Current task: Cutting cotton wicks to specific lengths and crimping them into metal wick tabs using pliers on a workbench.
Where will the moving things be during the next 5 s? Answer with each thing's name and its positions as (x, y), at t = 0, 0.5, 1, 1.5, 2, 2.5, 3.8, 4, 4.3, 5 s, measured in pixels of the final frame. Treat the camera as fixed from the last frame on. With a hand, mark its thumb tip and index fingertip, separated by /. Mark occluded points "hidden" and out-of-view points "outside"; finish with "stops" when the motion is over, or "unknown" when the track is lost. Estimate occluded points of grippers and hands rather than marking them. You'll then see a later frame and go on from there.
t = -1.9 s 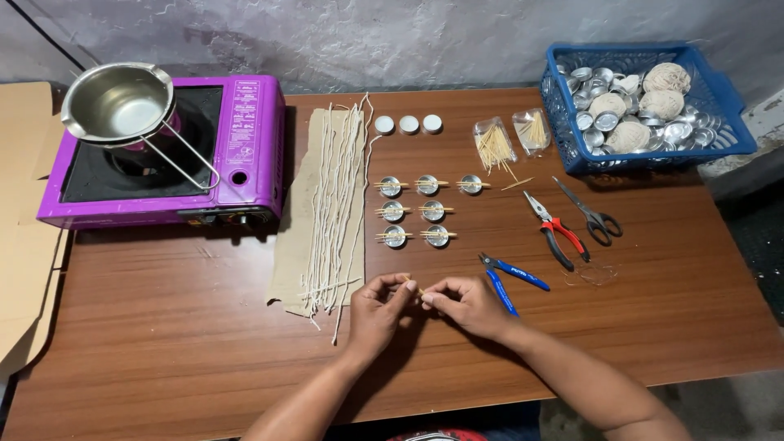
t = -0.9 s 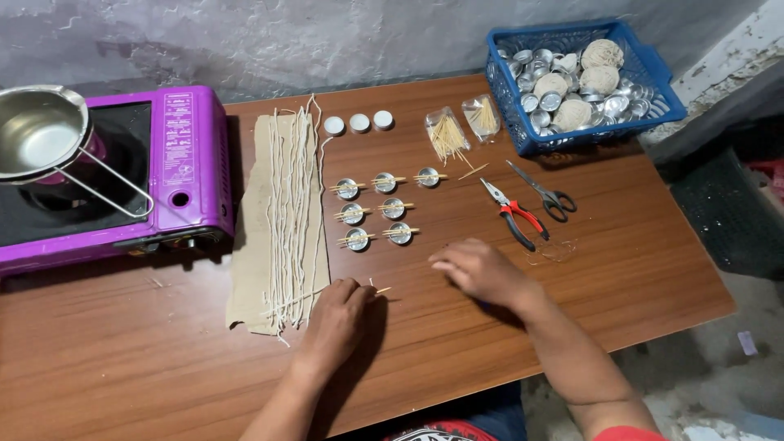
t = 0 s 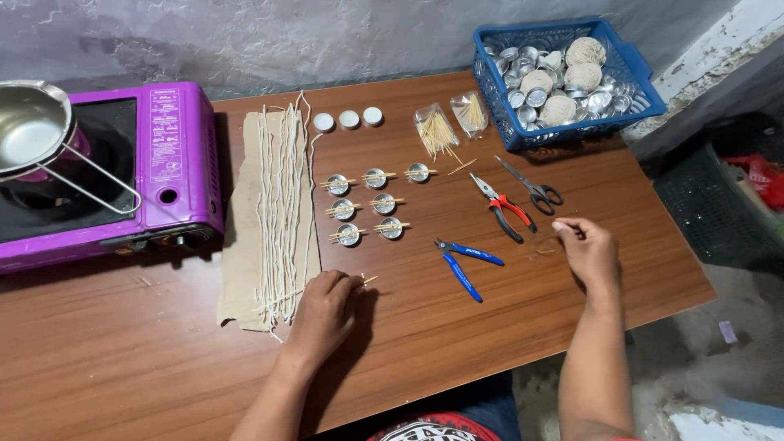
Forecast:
pair of wooden toothpicks: (366, 281) (365, 280) (362, 277) (367, 274) (394, 289) (363, 273) (367, 272) (372, 273) (357, 265) (386, 288)
thin copper wire: (545, 244) (540, 251) (458, 247) (418, 287) (416, 307) (421, 283) (403, 306) (401, 309) (401, 297) (399, 313)
left hand: (362, 288)/(363, 285) (361, 288)/(361, 284) (357, 282)/(359, 280) (365, 282)/(367, 275) (391, 298)/(393, 293) (364, 280)/(365, 281) (364, 277)/(369, 280) (372, 279)/(375, 280) (360, 270)/(363, 268) (386, 291)/(386, 290)
right hand: (559, 230)/(558, 219) (528, 218)/(524, 218) (461, 233)/(464, 231) (433, 271)/(437, 275) (418, 287)/(424, 289) (441, 268)/(448, 272) (405, 287)/(410, 291) (409, 288)/(411, 293) (412, 279)/(414, 287) (402, 297)/(402, 298)

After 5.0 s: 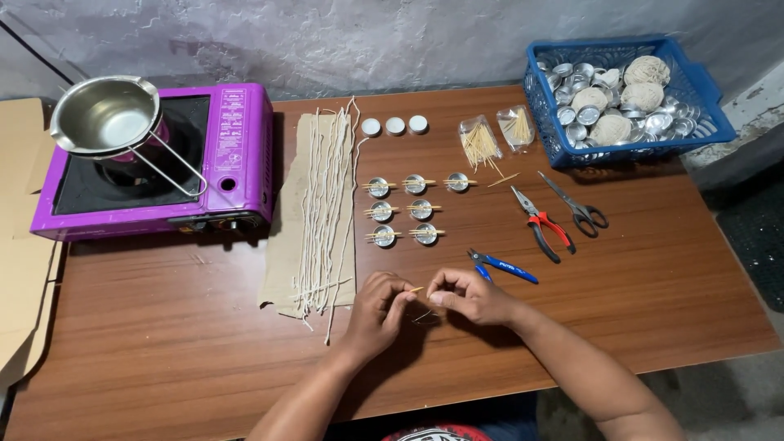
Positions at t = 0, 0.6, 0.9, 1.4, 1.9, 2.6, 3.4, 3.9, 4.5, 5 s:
pair of wooden toothpicks: (414, 290) (410, 283) (412, 280) (419, 282) (414, 281) (416, 287) (420, 313) (408, 295) (414, 290) (418, 314)
thin copper wire: (425, 315) (424, 311) (424, 308) (431, 301) (420, 311) (422, 319) (425, 320) (420, 318) (414, 316) (416, 330)
left hand: (414, 293)/(414, 292) (410, 289)/(415, 294) (412, 287)/(414, 288) (421, 295)/(422, 292) (413, 289)/(412, 283) (413, 291)/(411, 287) (414, 317)/(414, 314) (410, 299)/(410, 295) (409, 293)/(413, 293) (408, 314)/(408, 315)
right hand: (429, 301)/(428, 302) (426, 295)/(425, 288) (424, 292)/(421, 289) (431, 274)/(423, 272) (425, 289)/(419, 285) (421, 293)/(417, 292) (424, 308)/(427, 309) (415, 298)/(412, 297) (420, 303)/(418, 299) (419, 310)/(412, 313)

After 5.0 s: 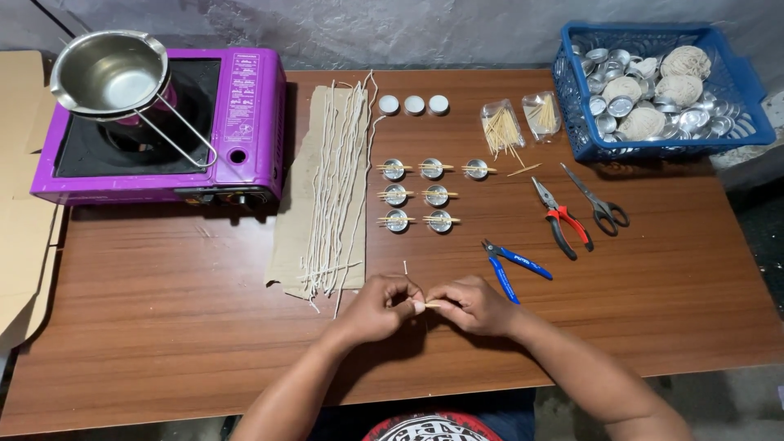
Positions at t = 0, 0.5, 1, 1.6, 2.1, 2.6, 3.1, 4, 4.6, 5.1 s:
blue-handled flush cutters: (507, 262) (507, 262) (507, 262) (507, 262) (507, 262) (507, 262) (507, 265) (472, 320) (461, 311) (460, 311)
pair of wooden toothpicks: (430, 305) (424, 289) (424, 275) (427, 300) (425, 278) (434, 281) (427, 272) stops
thin copper wire: (428, 321) hidden hidden (431, 324) (416, 318) (454, 298) (460, 289) (457, 267) stops
left hand: (420, 304)/(420, 305) (418, 294)/(416, 289) (418, 280)/(417, 278) (416, 305)/(417, 302) (419, 284)/(424, 279) (428, 284)/(428, 281) (426, 280)/(425, 276) stops
right hand: (431, 301)/(424, 303) (430, 293)/(433, 295) (430, 291)/(423, 285) (434, 296)/(425, 296) (428, 288)/(424, 283) (465, 275)/(458, 257) (506, 281)/(521, 244) (486, 309)/(448, 317) (469, 294)/(436, 310) (469, 298)/(446, 306)

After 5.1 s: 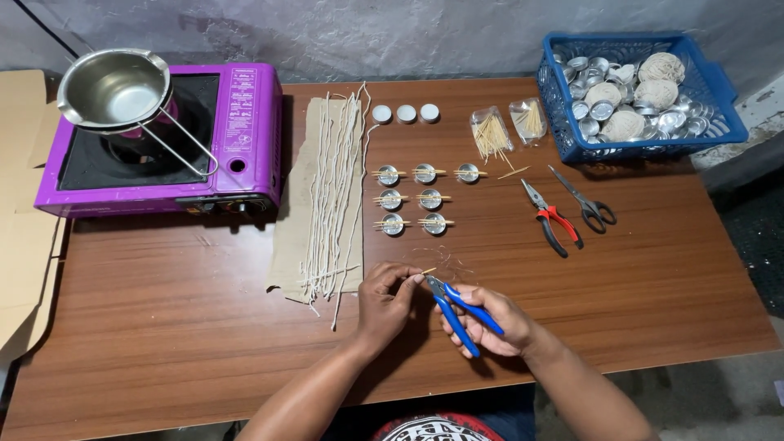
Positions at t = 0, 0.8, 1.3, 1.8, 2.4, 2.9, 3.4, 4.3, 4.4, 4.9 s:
blue-handled flush cutters: (456, 307) (451, 316) (468, 309) (505, 261) (513, 261) stops
pair of wooden toothpicks: (426, 272) (426, 275) (419, 271) (429, 279) (431, 294) (427, 292) (425, 294) (434, 287) stops
thin copper wire: (451, 262) (445, 267) (450, 268) (514, 229) (522, 241) stops
left hand: (419, 277)/(419, 273) (421, 279)/(420, 281) (419, 280)/(420, 277) (426, 287)/(425, 284) (428, 301)/(429, 298) (424, 296)/(427, 292) stops
right hand: (464, 296)/(442, 305) (455, 308)/(436, 315) (470, 297)/(456, 297) (500, 281)/(520, 264) (439, 295)/(436, 295) (441, 292)/(436, 289) (437, 295)/(435, 290) (443, 294)/(441, 290) (443, 294)/(441, 290) (437, 295)/(434, 293)

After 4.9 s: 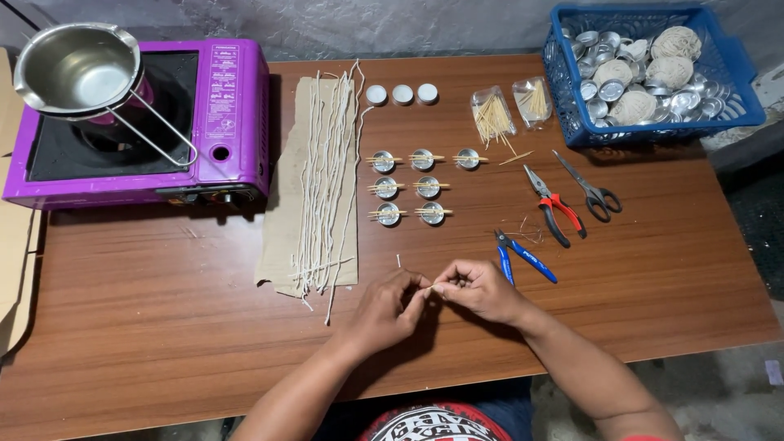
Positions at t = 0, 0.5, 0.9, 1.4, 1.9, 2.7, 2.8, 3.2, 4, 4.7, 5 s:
red and black needle-nose pliers: (550, 201) (550, 201) (550, 201) (550, 201) (550, 201) (588, 186) (608, 183) (515, 241) (457, 273) (456, 278) (456, 279)
pair of wooden toothpicks: (431, 287) (429, 289) (432, 289) (431, 291) (431, 279) (414, 261) (413, 259) (407, 257) (403, 273) (409, 282) (410, 282)
left hand: (426, 292)/(428, 284) (427, 291)/(426, 288) (430, 295)/(423, 289) (431, 295)/(424, 288) (424, 287)/(422, 282) (414, 270)/(410, 260) (413, 269)/(408, 260) (404, 268)/(407, 261) (397, 280)/(403, 281) (399, 285)/(404, 291) (401, 286)/(404, 293)
right hand: (435, 289)/(432, 287) (434, 290)/(433, 291) (437, 288)/(436, 294) (437, 286)/(436, 289) (457, 274)/(451, 267) (591, 202)/(594, 212) (620, 195)/(613, 195) (522, 277)/(514, 264) (461, 287)/(471, 278) (456, 284)/(470, 283) (457, 280)/(471, 283)

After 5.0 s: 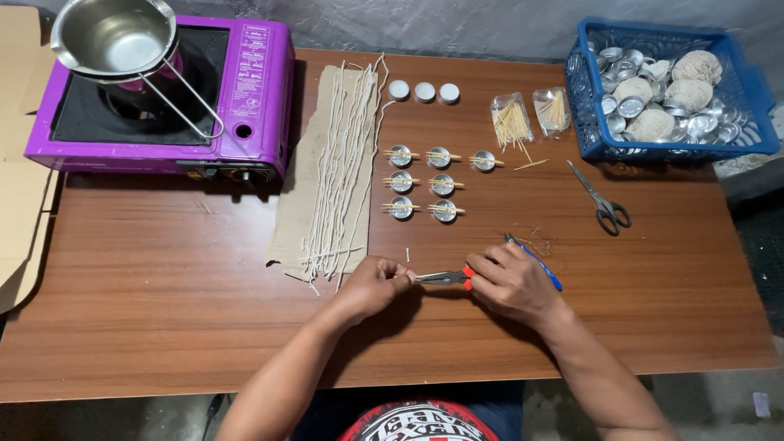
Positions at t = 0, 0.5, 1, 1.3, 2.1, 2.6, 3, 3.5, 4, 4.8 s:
red and black needle-nose pliers: (466, 277) (466, 278) (471, 274) (467, 270) (455, 271) (457, 265) (454, 267) (467, 268) (453, 272) (453, 271)
pair of wooden toothpicks: (419, 277) (418, 277) (419, 264) (415, 249) (418, 251) (427, 261) (427, 261) (414, 248) (419, 253) (419, 254)
left hand: (410, 280)/(411, 288) (411, 278)/(412, 287) (412, 267)/(417, 267) (406, 249)/(410, 245) (416, 257)/(417, 255) (423, 266)/(426, 260) (425, 267)/(428, 261) (409, 253)/(412, 250) (415, 254)/(418, 253) (416, 257)/(421, 257)
right hand: (468, 278)/(480, 282) (467, 276)/(481, 282) (468, 284)/(487, 282) (459, 293)/(477, 286) (450, 288)/(463, 287) (448, 279)/(460, 285) (447, 281)/(463, 287) (459, 290)/(478, 289) (447, 294)/(461, 288) (451, 299)/(461, 285)

